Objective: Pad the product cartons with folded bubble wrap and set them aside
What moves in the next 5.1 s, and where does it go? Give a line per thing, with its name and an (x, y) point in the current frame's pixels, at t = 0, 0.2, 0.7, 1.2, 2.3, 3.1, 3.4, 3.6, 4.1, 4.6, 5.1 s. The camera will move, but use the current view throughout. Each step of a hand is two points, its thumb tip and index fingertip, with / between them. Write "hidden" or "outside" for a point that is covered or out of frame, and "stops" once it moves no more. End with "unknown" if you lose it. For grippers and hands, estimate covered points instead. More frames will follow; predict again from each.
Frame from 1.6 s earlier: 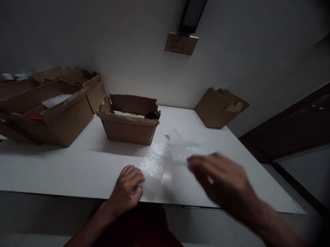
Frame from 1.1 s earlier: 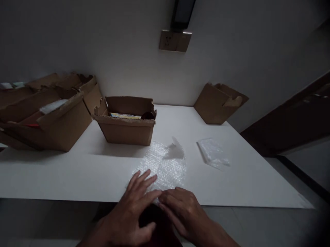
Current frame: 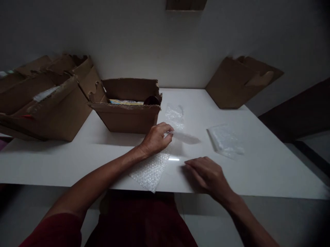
long bubble wrap strip: (174, 122) (177, 124) (175, 126) (171, 148) (170, 155) (171, 156) (171, 157) (174, 154) (173, 145) (170, 155) (169, 159)
wide bubble wrap sheet: (150, 172) (150, 172) (160, 171) (249, 148) hidden hidden hidden hidden hidden hidden hidden
left hand: (169, 134)/(173, 135) (173, 134)/(176, 136) (164, 136)/(165, 138) (152, 170)/(162, 169) (149, 185)/(160, 183) (152, 185)/(162, 184) (149, 185)/(159, 182) (158, 170)/(164, 170) (159, 154)/(163, 143) (160, 163)/(167, 151) (161, 161)/(165, 151)
right hand: (193, 162)/(188, 162) (179, 171)/(172, 170) (159, 189)/(155, 191) (277, 133)/(270, 137) (186, 154)/(172, 152) (189, 166)/(174, 162) (184, 176)/(169, 170) (187, 177)/(176, 163) (174, 171)/(167, 163) (181, 175)/(175, 168) (179, 170)/(174, 160)

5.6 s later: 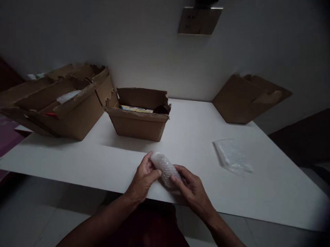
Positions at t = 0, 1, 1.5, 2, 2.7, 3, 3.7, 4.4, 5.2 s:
cardboard carton with blue and yellow packet: (139, 117) (140, 112) (140, 112) (141, 113) (165, 121) (136, 114) (112, 86) (117, 89) (117, 89)
cardboard carton with white product box: (247, 99) (247, 99) (247, 99) (247, 99) (247, 99) (247, 99) (247, 99) (247, 99) (240, 101)
long bubble wrap strip: (165, 169) (178, 87) (148, 119) (114, 85) stops
left hand: (161, 169)/(153, 153) (117, 125)/(124, 112) (116, 121)/(123, 118) (110, 121)/(100, 102) (142, 149)/(140, 125) (124, 144)/(116, 124) (121, 115)/(116, 105) (138, 142)/(139, 133) (161, 172)/(167, 157)
right hand: (174, 174)/(169, 168) (167, 80)/(165, 73) (142, 113)/(143, 113) (159, 93)/(154, 92) unknown

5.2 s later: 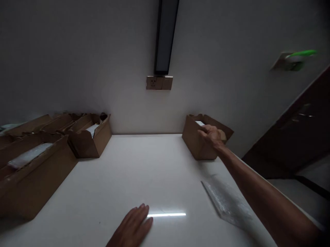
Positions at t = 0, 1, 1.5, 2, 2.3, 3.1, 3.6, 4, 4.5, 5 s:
cardboard carton with white product box: (205, 137) (122, 204) (130, 174) stops
folded bubble wrap sheet: (227, 202) (227, 202) (220, 197) (209, 195) (180, 246) outside outside outside outside outside
left hand: outside/(151, 218) (107, 231)/(101, 213) (103, 218)/(94, 199) outside/(104, 238) outside/(131, 241) outside outside outside outside outside
right hand: (198, 130)/(198, 132) (166, 226)/(160, 204) (224, 193)/(221, 188) (222, 193)/(220, 194) outside outside outside outside outside outside

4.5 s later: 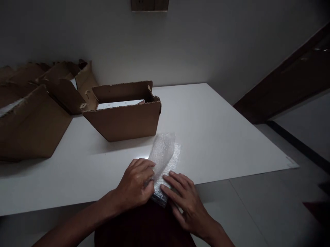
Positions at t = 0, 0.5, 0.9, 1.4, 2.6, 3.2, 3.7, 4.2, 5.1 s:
folded bubble wrap sheet: (164, 167) (165, 166) (166, 167) (164, 164) (151, 168) (150, 173) (142, 156) (147, 88) (146, 100)
left hand: (149, 182)/(154, 182) (154, 185)/(156, 186) (152, 194)/(165, 179) (158, 174)/(163, 165) (147, 172)/(140, 153) (147, 183)/(141, 155) (127, 176)/(119, 145) (101, 118)/(99, 99) (101, 119)/(103, 105)
right hand: (175, 197)/(161, 186) (178, 185)/(169, 183) (178, 187)/(170, 185) (181, 190)/(178, 183) (158, 171)/(155, 165) (153, 173)/(150, 162) (151, 151)/(148, 142) (155, 86)/(157, 87) (149, 101)/(152, 102)

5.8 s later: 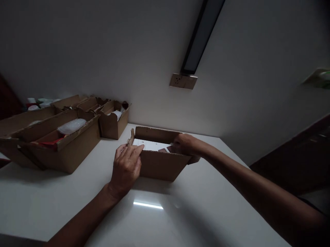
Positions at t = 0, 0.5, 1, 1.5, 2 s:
cardboard carton with white product box: (160, 154) (162, 155) (146, 156) (101, 144) (97, 141)
folded bubble wrap sheet: (174, 147) (99, 120) stops
left hand: (137, 154)/(146, 145) (132, 163)/(130, 148) (115, 182)/(111, 164) (92, 185)/(86, 166) (94, 193)/(102, 178)
right hand: (174, 145)/(176, 149) (180, 163)/(179, 156) (160, 164)/(160, 159) (115, 149)/(115, 139) (110, 166)/(107, 154)

